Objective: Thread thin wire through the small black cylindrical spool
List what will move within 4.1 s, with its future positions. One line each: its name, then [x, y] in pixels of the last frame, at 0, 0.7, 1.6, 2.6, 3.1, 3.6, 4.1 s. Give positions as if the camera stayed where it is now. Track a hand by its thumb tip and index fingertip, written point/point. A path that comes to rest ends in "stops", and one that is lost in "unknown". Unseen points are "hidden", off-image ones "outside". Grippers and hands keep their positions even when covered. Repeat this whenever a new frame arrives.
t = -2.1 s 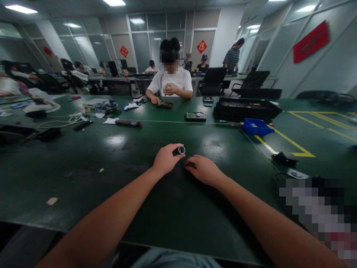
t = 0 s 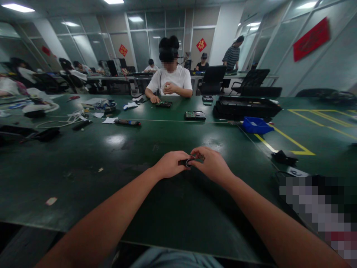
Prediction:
black cylindrical spool with silver rim: [185, 162] [186, 162] [182, 152] stops
thin metal tool with red handle: [199, 158] [201, 155] [204, 148] [202, 152] [201, 153] [204, 147] [202, 148]
left hand: [190, 168]/[194, 163] [190, 167]/[196, 158] [186, 157]/[188, 147] stops
right hand: [191, 162]/[191, 156] [193, 160]/[191, 151] [202, 146]/[196, 147] [197, 150]/[200, 154] [200, 150]/[196, 148] [212, 140]/[207, 144] [206, 144]/[203, 144]

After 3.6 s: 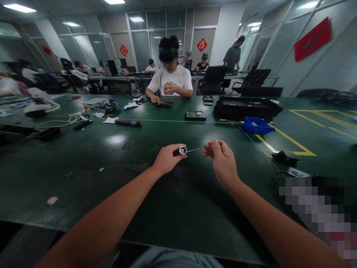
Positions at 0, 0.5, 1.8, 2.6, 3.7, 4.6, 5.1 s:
right hand: [213, 140]/[208, 144] [207, 144]/[203, 144] [213, 140]/[209, 144] [199, 150]/[202, 153] [211, 142]/[207, 145] [200, 148]/[205, 158] [203, 150]/[200, 150]

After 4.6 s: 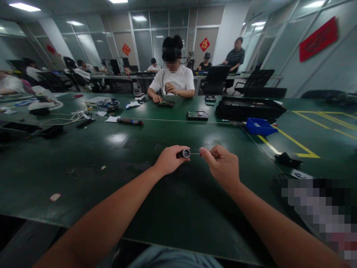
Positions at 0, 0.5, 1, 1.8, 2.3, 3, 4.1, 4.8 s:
thin metal tool with red handle: [205, 154] [204, 153] [207, 149] [205, 153] [203, 153] [207, 147] [203, 154] [203, 153]
right hand: [202, 148]/[207, 158] [206, 150]/[202, 150] [216, 140]/[211, 144] [201, 148]/[206, 155] [204, 151]/[200, 150] [216, 141]/[211, 144] [203, 151]/[199, 154] [206, 149]/[201, 147]

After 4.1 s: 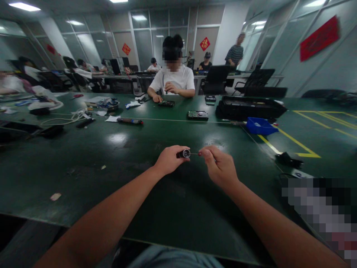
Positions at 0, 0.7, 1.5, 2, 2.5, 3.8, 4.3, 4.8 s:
thin metal tool with red handle: [203, 154] [203, 153] [207, 148] [206, 148] [204, 152] [205, 150] [205, 148] [208, 146]
right hand: [203, 150]/[199, 154] [206, 148]/[201, 146] [214, 142]/[210, 144] [212, 142]/[208, 144] [202, 150]/[204, 153] [203, 146]/[204, 151] [209, 144]/[205, 144] [215, 141]/[209, 144]

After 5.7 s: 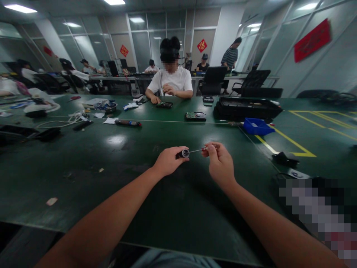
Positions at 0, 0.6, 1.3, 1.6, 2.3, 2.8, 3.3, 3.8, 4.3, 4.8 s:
right hand: [210, 145]/[205, 146] [203, 150]/[199, 151] [212, 143]/[207, 146] [210, 145]/[206, 146] [207, 146]/[204, 147] [202, 152]/[199, 152] [212, 142]/[207, 145] [211, 144]/[206, 146] [210, 145]/[206, 146] [200, 151]/[203, 154]

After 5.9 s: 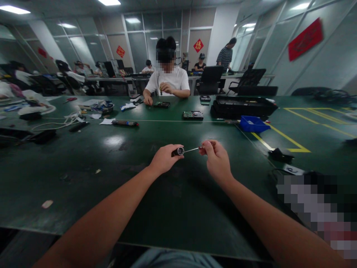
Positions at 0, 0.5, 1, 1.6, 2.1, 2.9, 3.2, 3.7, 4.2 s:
thin metal tool with red handle: [201, 148] [201, 149] [199, 147] [200, 147] [202, 147] [207, 147] [199, 155] [193, 162] [197, 157]
small black insert: hidden hidden hidden hidden hidden [184, 158] [189, 164] [188, 164] [187, 155]
left hand: [183, 157]/[184, 147] [184, 157]/[185, 147] [183, 156]/[185, 147] [183, 157]/[185, 147] [183, 158]/[186, 149] [181, 159]/[186, 151] [181, 157]/[184, 148] [183, 156]/[184, 146] [186, 160]/[190, 152]
right hand: [206, 141]/[202, 144] [198, 145]/[199, 149] [203, 143]/[200, 143] [203, 142]/[200, 144] [206, 142]/[202, 144] [201, 145]/[200, 147] [197, 156]/[193, 157] [189, 164]/[184, 163] [189, 156]/[186, 154]

